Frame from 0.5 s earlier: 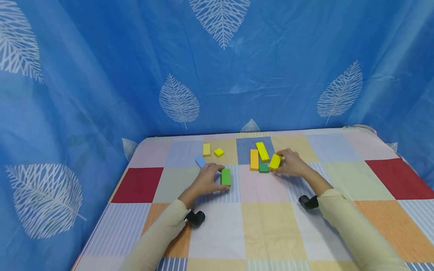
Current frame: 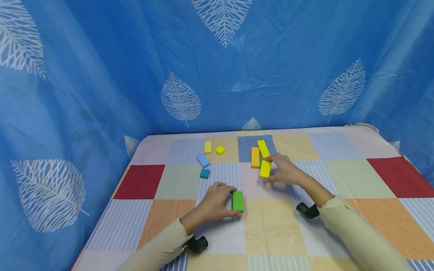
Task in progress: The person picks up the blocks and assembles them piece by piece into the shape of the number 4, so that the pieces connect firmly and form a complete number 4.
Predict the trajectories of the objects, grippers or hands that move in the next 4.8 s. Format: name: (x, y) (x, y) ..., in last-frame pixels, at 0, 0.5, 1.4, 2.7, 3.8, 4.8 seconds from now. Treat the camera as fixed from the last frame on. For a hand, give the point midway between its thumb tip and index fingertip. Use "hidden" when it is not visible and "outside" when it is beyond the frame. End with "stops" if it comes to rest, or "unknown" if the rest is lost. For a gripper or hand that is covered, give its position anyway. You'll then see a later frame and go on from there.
light green rectangular block: (238, 201) (249, 228) (250, 236) stops
bright yellow medium block: (265, 169) (254, 193) (250, 208) (248, 209) stops
left hand: (240, 203) (252, 230) (252, 241) (248, 241) (247, 240) (248, 231)
right hand: (267, 171) (255, 196) (251, 210) (250, 209) (250, 211) (250, 213)

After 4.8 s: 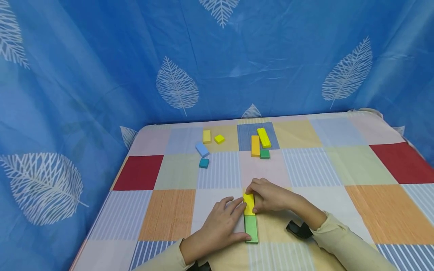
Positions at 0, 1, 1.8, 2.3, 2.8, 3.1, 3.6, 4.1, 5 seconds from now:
small yellow square block: (220, 139) (220, 139) (220, 139) (220, 139) (220, 139) (219, 140) (219, 141) (222, 146) (243, 174)
right hand: (252, 204) (252, 203) (243, 179) (224, 139) (221, 139) (221, 140) (222, 142) (225, 146) (247, 175)

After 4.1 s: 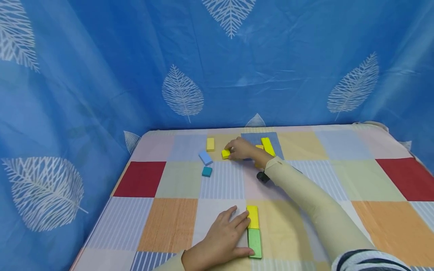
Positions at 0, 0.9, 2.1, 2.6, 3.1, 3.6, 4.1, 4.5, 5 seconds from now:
small yellow square block: (226, 154) (248, 184) (252, 199) stops
left hand: (255, 238) (255, 237) (256, 236) (256, 237) (256, 237) (257, 235) (257, 227) unknown
right hand: (228, 154) (251, 185) (256, 201) (255, 202) (256, 199) stops

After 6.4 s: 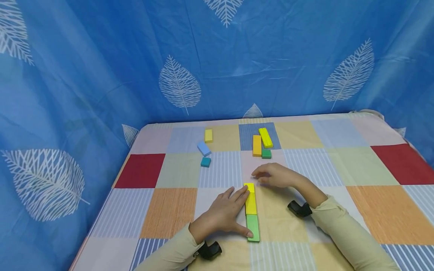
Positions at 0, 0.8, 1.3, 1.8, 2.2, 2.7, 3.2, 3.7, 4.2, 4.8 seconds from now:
pale yellow rectangular block: (209, 135) (209, 135) (209, 135) (209, 135) (208, 136) (212, 136) (216, 139) (226, 147) (254, 171) (272, 181)
right hand: (258, 180) (238, 144) (221, 128) (211, 131) (209, 135) (212, 136) (216, 137) (227, 145) (254, 171) (273, 181)

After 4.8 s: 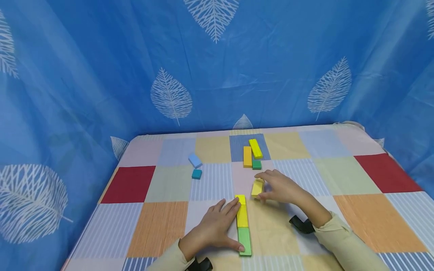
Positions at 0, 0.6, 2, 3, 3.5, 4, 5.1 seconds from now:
right hand: (259, 189) (258, 193) (260, 196) stops

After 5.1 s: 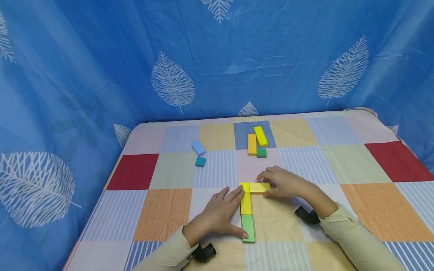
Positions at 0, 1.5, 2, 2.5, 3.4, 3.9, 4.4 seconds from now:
right hand: (263, 190) (267, 175) (269, 160) (268, 147) (254, 138) (259, 135) (261, 137)

